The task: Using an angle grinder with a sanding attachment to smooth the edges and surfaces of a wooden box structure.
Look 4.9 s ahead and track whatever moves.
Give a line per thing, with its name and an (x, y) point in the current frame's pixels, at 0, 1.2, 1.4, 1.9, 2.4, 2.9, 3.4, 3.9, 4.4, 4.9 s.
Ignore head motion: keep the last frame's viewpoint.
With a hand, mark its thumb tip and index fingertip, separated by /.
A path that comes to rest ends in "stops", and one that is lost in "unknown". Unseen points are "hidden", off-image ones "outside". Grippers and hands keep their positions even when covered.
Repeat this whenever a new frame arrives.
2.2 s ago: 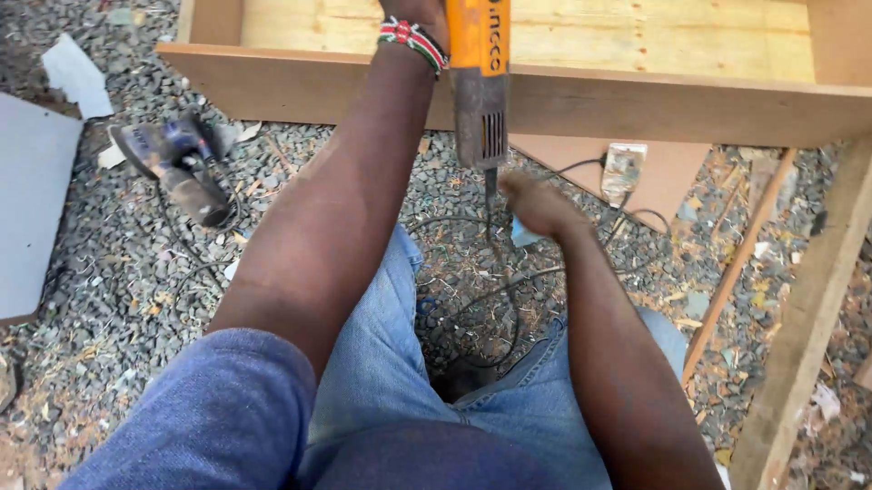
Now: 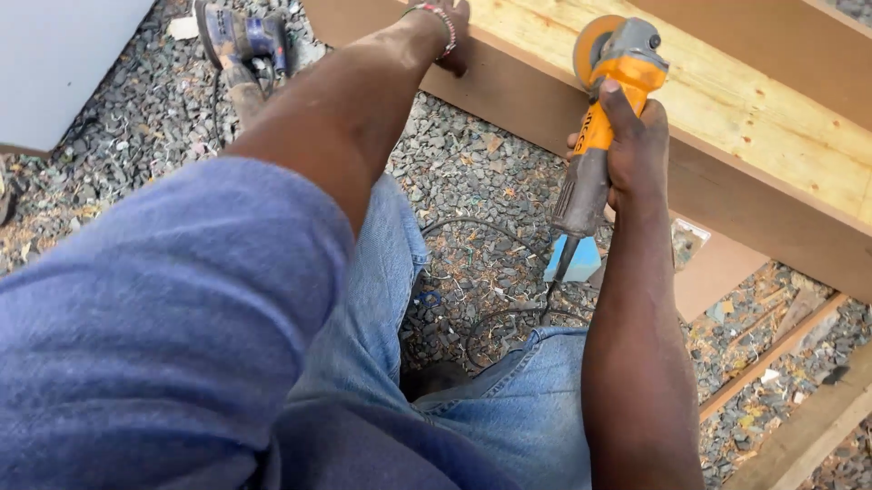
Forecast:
orange and gray angle grinder: (598, 129) (535, 107) (551, 113) (528, 110) (543, 123) (671, 174) (702, 207) (801, 251) outside outside
left hand: (464, 76)/(462, 6) (457, 49)/(452, 28) (454, 48)/(452, 29) (454, 49)/(453, 27) (457, 53)/(454, 28) (460, 54)/(456, 38) (484, 70)/(447, 22) (482, 54)/outside (473, 61)/(433, 21) (468, 61)/(429, 14)
right hand: (605, 84)/(602, 95) (536, 55)/(529, 80) (554, 62)/(550, 85) (527, 57)/(533, 84) (542, 71)/(541, 91) (700, 123)/(676, 144) (739, 167)/(707, 180) (840, 219)/(813, 214) outside outside

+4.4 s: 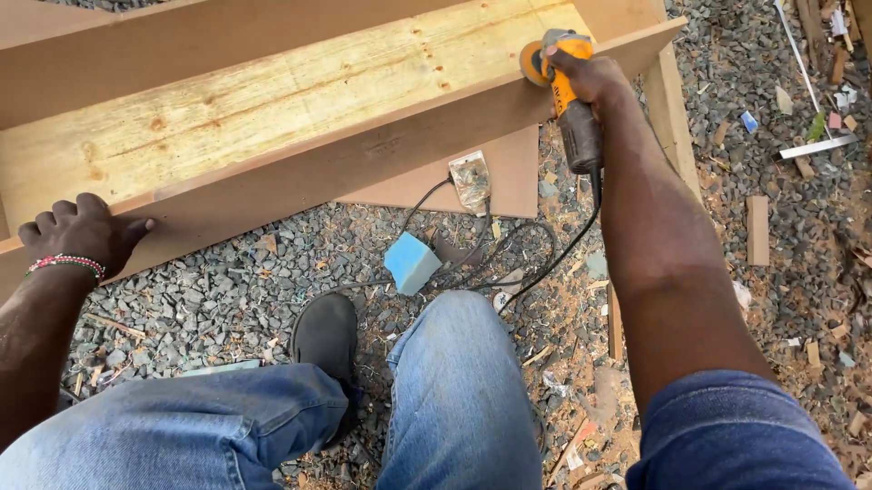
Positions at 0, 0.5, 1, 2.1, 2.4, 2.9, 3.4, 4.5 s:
orange and gray angle grinder: (567, 97) (556, 102) (420, 157) (479, 147) (549, 109) (573, 91) (454, 141) (411, 155)
right hand: (543, 50)/(564, 74) (531, 56)/(552, 82) (379, 119)/(418, 131) (444, 106)/(470, 125) (522, 62)/(545, 85) (552, 42)/(568, 71) (419, 102)/(440, 121) (368, 123)/(396, 138)

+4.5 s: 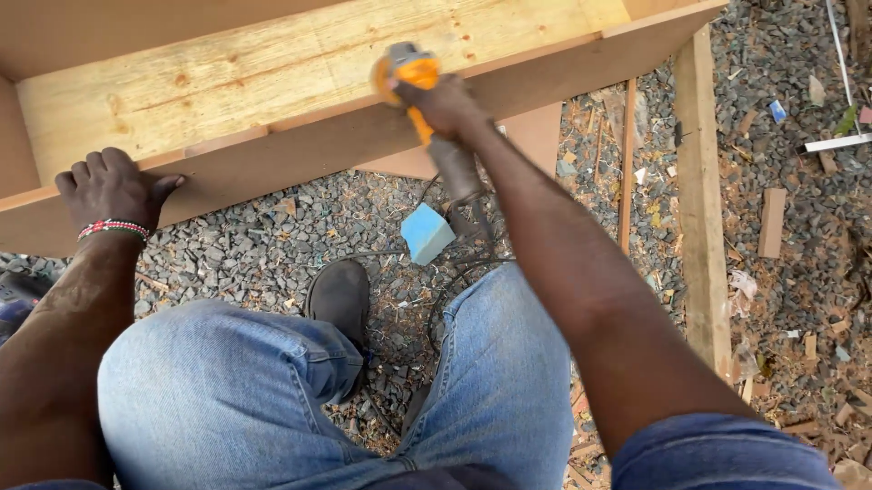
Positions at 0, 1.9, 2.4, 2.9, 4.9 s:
orange and gray angle grinder: (429, 120) (293, 186) (252, 213) (261, 204) (469, 145)
right hand: (390, 84)/(415, 102) (230, 161)/(285, 167) (199, 203)/(235, 208) (198, 195)/(237, 196) (429, 115)/(456, 130)

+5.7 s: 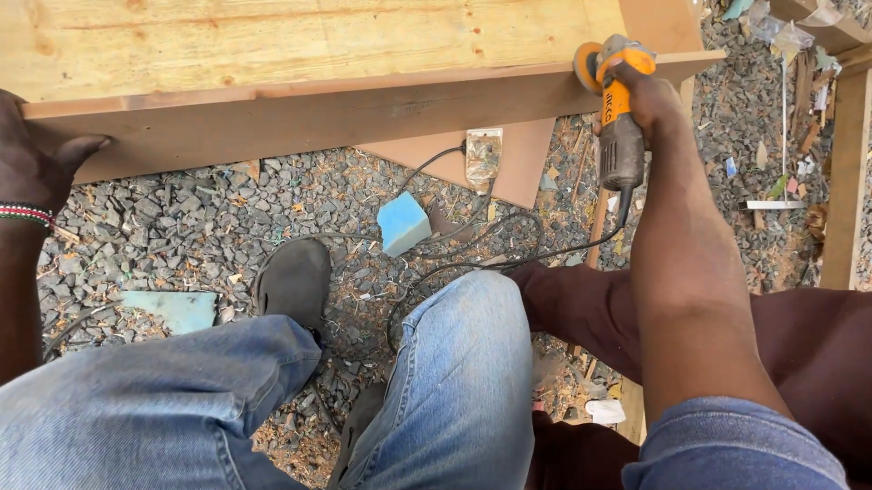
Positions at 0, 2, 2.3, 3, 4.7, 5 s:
orange and gray angle grinder: (619, 109) (194, 163) (227, 162) (573, 110) (156, 176) (354, 126)
right hand: (612, 64)/(613, 89) (125, 123)/(182, 150) (160, 126)/(224, 129) (566, 67)/(567, 91) (79, 133)/(142, 150) (316, 85)/(342, 107)

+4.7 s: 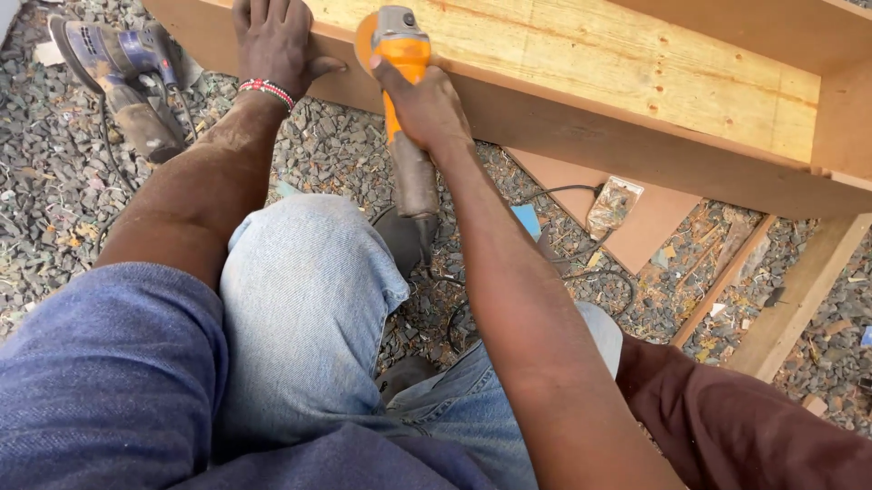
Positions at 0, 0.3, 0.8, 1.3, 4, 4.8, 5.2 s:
orange and gray angle grinder: (401, 112) (564, 138) (762, 201) (817, 206) (819, 203) (603, 157) (429, 119)
left hand: (352, 65)/(296, 18) (349, 64)/(300, 13) (314, 39)/(347, 52) (339, 62)/(290, 28) (334, 66)/(292, 32) (340, 70)/(290, 13) (341, 68)/(290, 30)
right hand: (381, 57)/(396, 87) (558, 91)/(559, 118) (782, 155)/(759, 177) (841, 162)/(820, 177) (843, 158)/(821, 176) (607, 114)/(600, 134) (412, 68)/(421, 106)

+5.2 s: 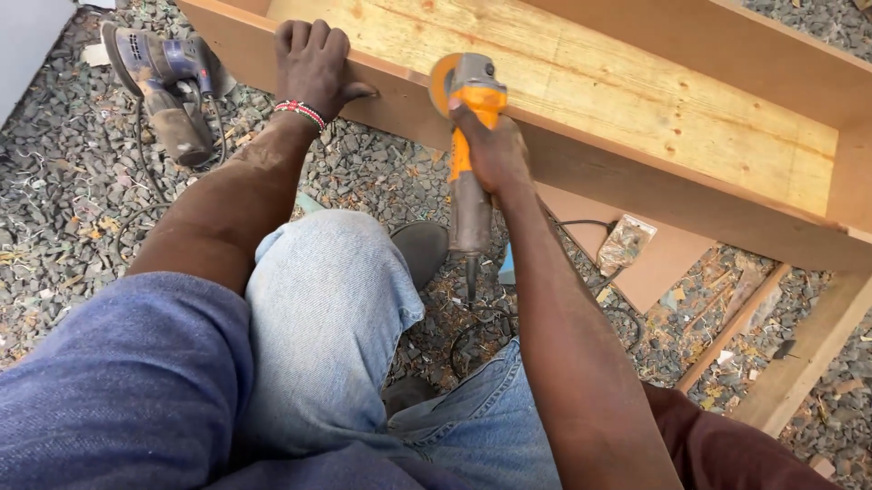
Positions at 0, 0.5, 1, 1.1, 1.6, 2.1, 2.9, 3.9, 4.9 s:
orange and gray angle grinder: (466, 150) (523, 165) (730, 246) (750, 252) (828, 263) (723, 221) (442, 147) (432, 143) (456, 153)
left hand: (380, 92)/(336, 54) (379, 95)/(333, 55) (357, 69)/(393, 78) (366, 73)/(391, 81) (371, 90)/(344, 53) (381, 95)/(331, 59) (387, 95)/(329, 26) (364, 93)/(297, 24) (362, 95)/(298, 30)
right hand: (455, 101)/(458, 137) (515, 120)/(513, 149) (743, 199)/(722, 221) (765, 207)/(743, 229) (851, 218)/(828, 235) (736, 178)/(720, 198) (421, 105)/(432, 133) (413, 90)/(417, 121) (438, 104)/(441, 136)

